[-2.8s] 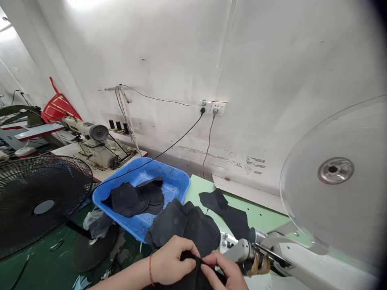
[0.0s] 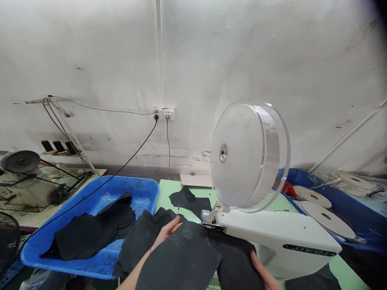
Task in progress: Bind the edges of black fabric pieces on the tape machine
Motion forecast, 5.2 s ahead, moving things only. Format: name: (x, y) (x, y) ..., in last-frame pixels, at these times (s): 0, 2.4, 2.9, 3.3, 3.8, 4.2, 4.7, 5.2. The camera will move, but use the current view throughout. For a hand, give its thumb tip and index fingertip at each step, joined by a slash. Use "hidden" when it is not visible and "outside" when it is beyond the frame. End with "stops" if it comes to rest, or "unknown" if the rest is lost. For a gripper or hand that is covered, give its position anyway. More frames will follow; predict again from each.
black fabric piece: (206, 258) (193, 203) (191, 206) stops
black fabric piece: (139, 238) (139, 238) (139, 238) (145, 240) (150, 246) (155, 260) (165, 277) (177, 282)
left hand: (181, 218)/(190, 227) (181, 194)/(176, 190) (155, 236)/(162, 229) (153, 240)/(157, 244) (151, 255)/(159, 244) (148, 250)/(147, 244) (155, 274)/(154, 268) (172, 278)/(168, 272)

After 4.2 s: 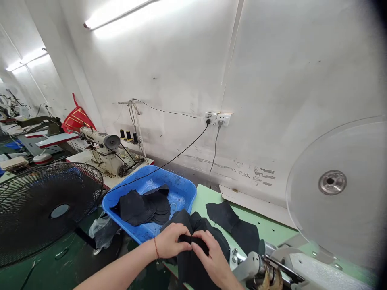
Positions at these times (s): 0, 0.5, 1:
black fabric piece: (192, 259) (205, 284) outside
left hand: (191, 247)/(190, 241) (205, 276)/(202, 269) outside/(216, 282)
right hand: (195, 243)/(193, 242) (208, 263)/(209, 270) (221, 277)/(226, 286)

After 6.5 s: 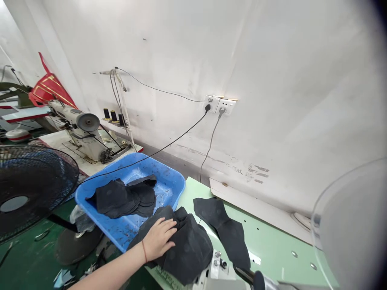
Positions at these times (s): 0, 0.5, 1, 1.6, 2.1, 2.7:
black fabric piece: (154, 230) (162, 242) outside outside outside outside
left hand: (174, 246)/(179, 233) (167, 265)/(173, 265) outside outside outside outside

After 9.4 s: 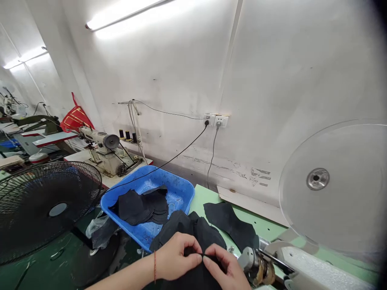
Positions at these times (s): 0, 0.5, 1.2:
black fabric piece: (197, 275) (206, 275) (216, 280)
left hand: (198, 259)/(201, 261) (207, 263)/(205, 263) (216, 272)/(215, 265)
right hand: (204, 256)/(207, 264) (207, 258)/(212, 268) (220, 261)/(222, 270)

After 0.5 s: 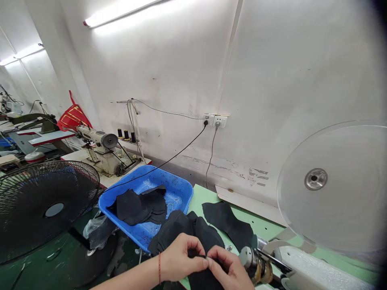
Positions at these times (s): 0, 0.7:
black fabric piece: (204, 275) (214, 280)
left hand: (206, 263)/(203, 263) (215, 272)/(214, 265)
right hand: (206, 258)/(211, 268) (219, 261)/(221, 270)

